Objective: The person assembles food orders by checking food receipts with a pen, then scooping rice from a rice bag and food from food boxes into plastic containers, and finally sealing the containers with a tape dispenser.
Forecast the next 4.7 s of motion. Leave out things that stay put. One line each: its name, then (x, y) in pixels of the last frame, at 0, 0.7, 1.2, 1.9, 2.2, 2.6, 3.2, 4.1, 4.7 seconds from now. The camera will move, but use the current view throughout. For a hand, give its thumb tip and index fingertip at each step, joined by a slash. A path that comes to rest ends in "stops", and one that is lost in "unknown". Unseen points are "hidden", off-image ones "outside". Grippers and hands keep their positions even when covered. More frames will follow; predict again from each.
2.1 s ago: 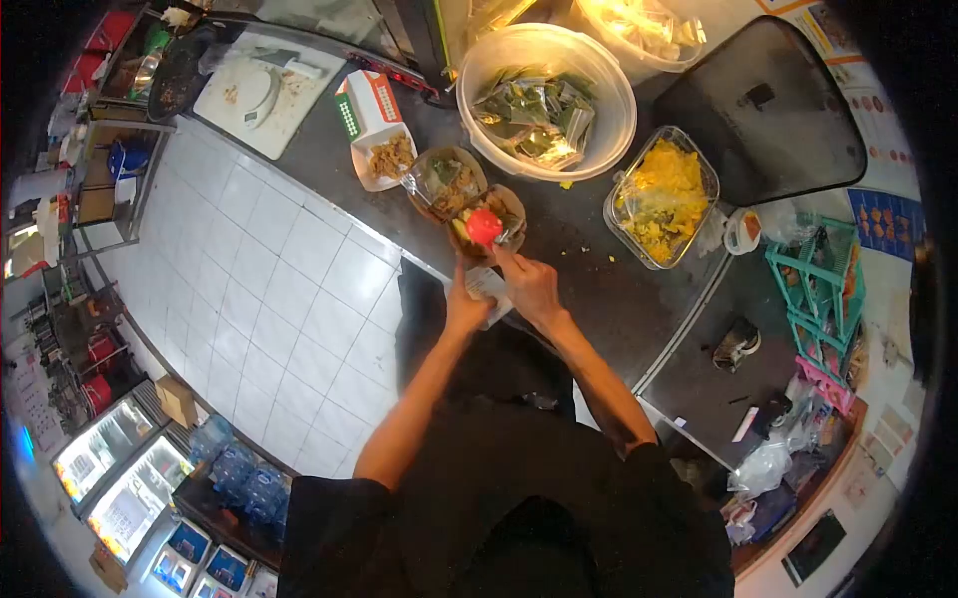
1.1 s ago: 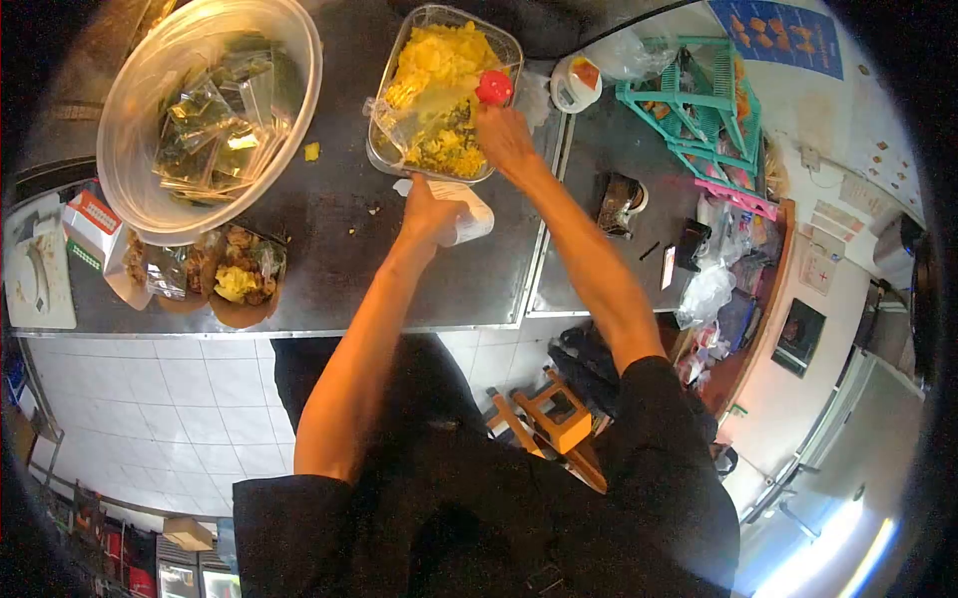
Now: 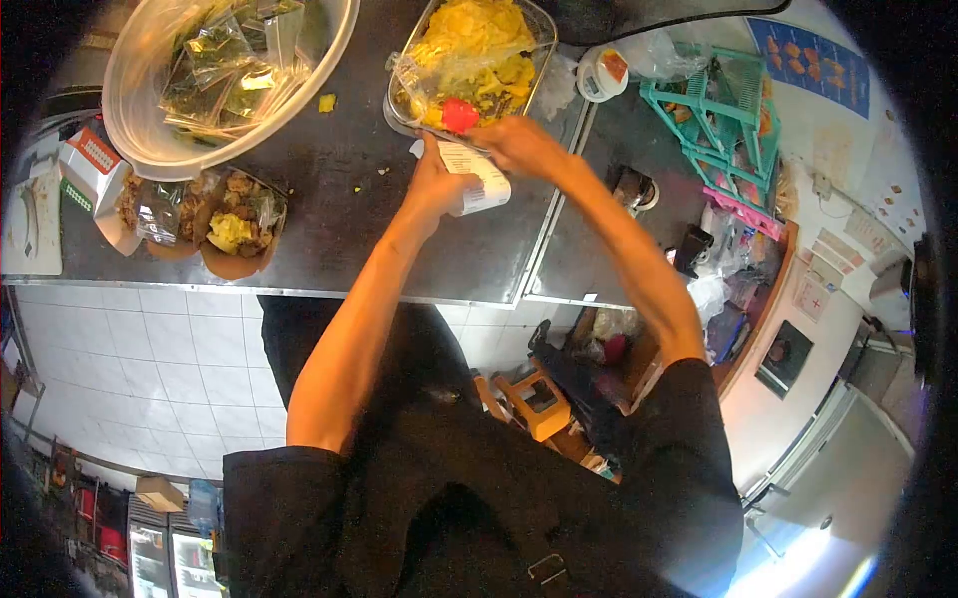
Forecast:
red scoop: (460, 115) (446, 119) (486, 108) (442, 55) (194, 210) (196, 172) (374, 187) (477, 110) (477, 110)
paper receipt: (473, 176) (473, 179) (466, 189) (229, 382) (139, 348) (139, 246) (123, 356) (557, 243) (550, 224)
left hand: (483, 184)/(429, 138) (479, 177)/(451, 137) (469, 194)/(418, 146) (220, 385)/(203, 359) (134, 326)/(135, 321) (156, 225)/(152, 227) (129, 360)/(121, 326) (555, 270)/(561, 225) (564, 250)/(537, 202)
right hand: (485, 146)/(483, 141) (468, 148)/(463, 137) (515, 116)/(512, 122) (483, 120)/(482, 130) (208, 259)/(213, 283) (201, 240)/(184, 222) (395, 267)/(385, 285) (728, 201)/(735, 199) (751, 185)/(756, 185)

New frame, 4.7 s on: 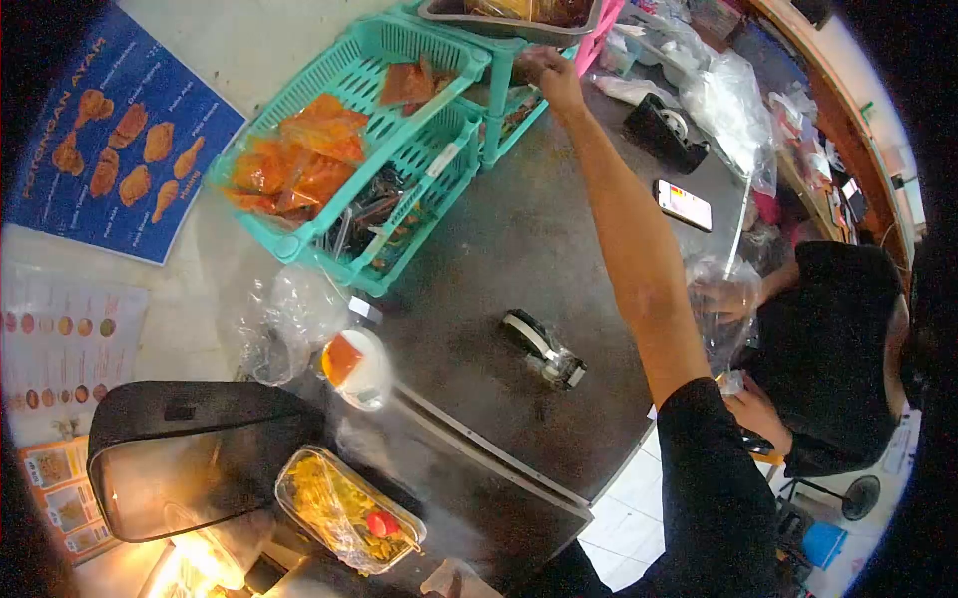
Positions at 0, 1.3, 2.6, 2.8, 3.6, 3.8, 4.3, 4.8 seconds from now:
paper receipt: (454, 580) outside outside outside (474, 560) (475, 555) (453, 591) (449, 586)
brown paper food box: outside outside outside outside (536, 518) (555, 460) (602, 452) (602, 452)
brown paper food box: outside outside outside outside (480, 547) (484, 545) (490, 537) (490, 537)
clear sauce packet: hidden outside outside outside (475, 553) (482, 552) stops
clear sauce packet: hidden outside outside outside (532, 519) (559, 462) (553, 525) (553, 525)
left hand: (472, 591)/(440, 568) outside outside outside (446, 567)/(443, 561) (450, 565)/(449, 560) outside (448, 594)/(420, 589)
right hand: (522, 58)/(522, 43) outside outside outside (576, 507)/(576, 494) (590, 461)/(586, 448) outside/(548, 586) outside/(468, 594)

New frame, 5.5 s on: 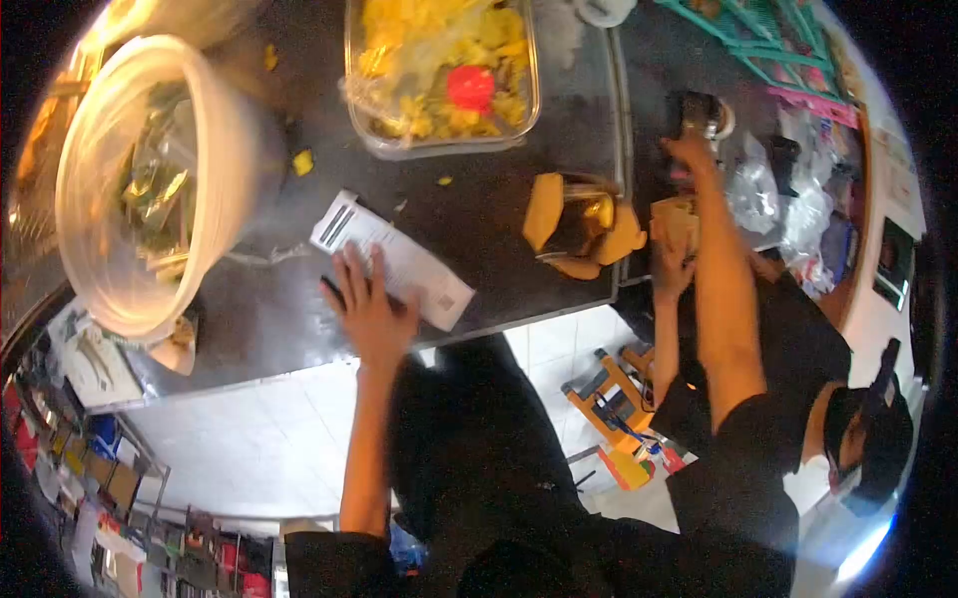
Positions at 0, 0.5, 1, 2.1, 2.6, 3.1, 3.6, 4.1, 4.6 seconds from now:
black pen: hidden hidden hidden hidden (479, 320) (454, 308) (444, 312) (449, 293) (429, 281)
left hand: (415, 290)/(373, 250) (433, 306)/(389, 249) stops
right hand: (651, 133)/(652, 135) (655, 144)/(664, 147) (736, 161)/(741, 166) (768, 126)/(765, 104) (494, 311)/(509, 306) (453, 314)/(451, 302) (442, 313)/(439, 301) (443, 296)/(439, 282) (427, 282)/(421, 271)

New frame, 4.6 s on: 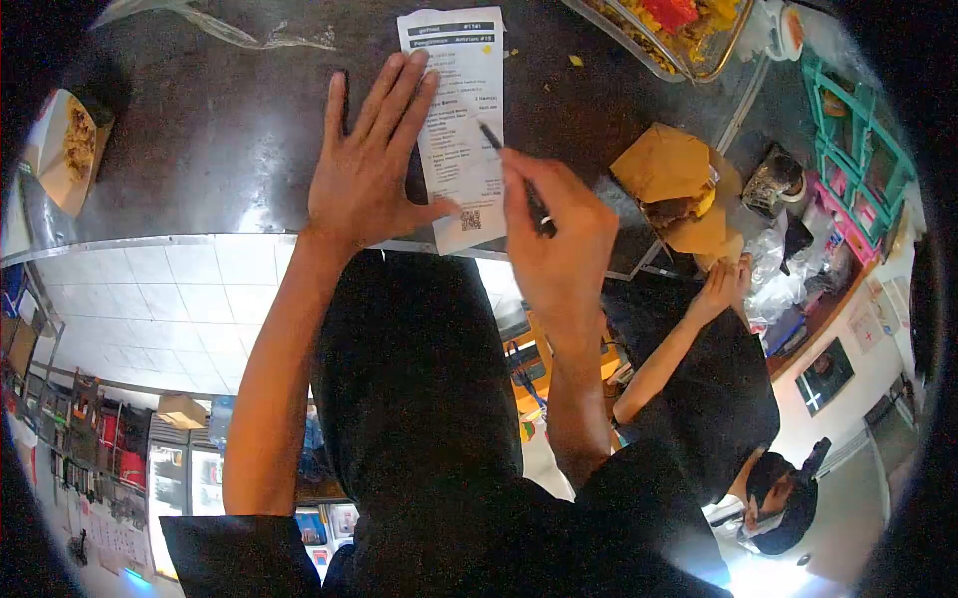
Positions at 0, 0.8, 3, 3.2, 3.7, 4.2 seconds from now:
left hand: (453, 205)/(434, 75) (465, 223)/(447, 80) unknown
right hand: (514, 178)/(510, 158) (734, 293)/(723, 297) (907, 259)/(909, 259) (905, 255)/(907, 257) (915, 261)/(913, 262) (899, 307)/(896, 304)

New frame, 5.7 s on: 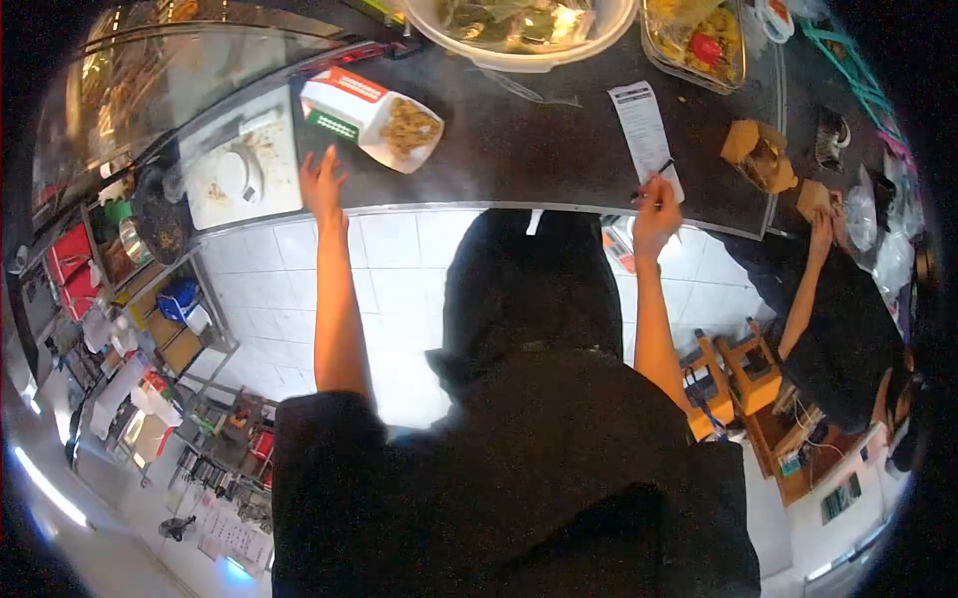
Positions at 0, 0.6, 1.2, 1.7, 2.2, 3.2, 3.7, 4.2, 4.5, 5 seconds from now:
white, red and green food carton: (373, 118) (437, 169) (485, 208) (478, 180) (500, 196) (503, 191) (597, 207) (634, 257) (647, 250) (644, 234)
black pen: (654, 179) (629, 148) stops
left hand: (333, 149)/(315, 152) (429, 233)/(441, 229) (464, 251)/(450, 235) (469, 161)/(461, 154) (495, 187)/(497, 164) (513, 183)/(508, 155) (616, 194)/(610, 153) (659, 245)/(631, 224) (667, 234)/(641, 214) (671, 212)/(645, 210)
right hand: (644, 182)/(645, 177) (446, 215)/(431, 204) (527, 256)/(517, 227) (502, 176)/(521, 164) (513, 184)/(530, 169) (527, 179)/(533, 167) (687, 183)/(690, 154) (825, 153)/(840, 161) (825, 146)/(837, 157) (829, 157)/(828, 149)

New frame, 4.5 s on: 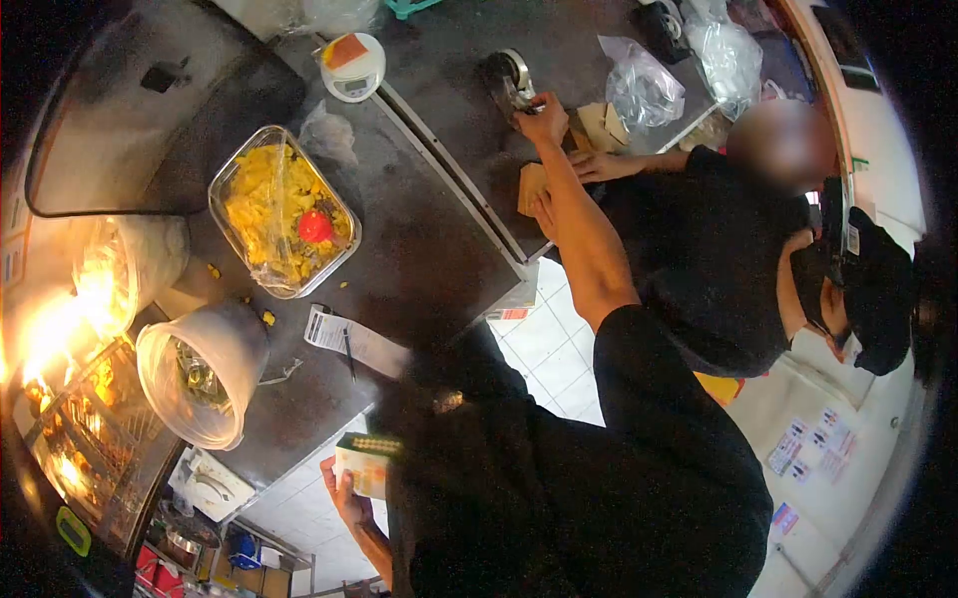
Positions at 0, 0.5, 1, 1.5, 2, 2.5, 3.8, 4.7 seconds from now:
white, red and green food carton: (367, 465) (359, 458) (354, 458) (354, 459) (352, 458) (348, 457) (353, 462) (398, 347)
left hand: (346, 474)/(339, 460) (336, 465)/(337, 458) (337, 467)/(332, 451) (331, 464)/(328, 451) (337, 466)/(331, 447) (333, 465)/(318, 444) (332, 463)/(322, 445) (381, 343)/(368, 324)
right hand: (515, 109)/(537, 99) (536, 105)/(534, 93) (571, 105)/(564, 108) (562, 49)/(556, 59) (521, 38)/(521, 35) (510, 45)/(512, 42) (543, 114)/(540, 117) (560, 116)/(555, 123)

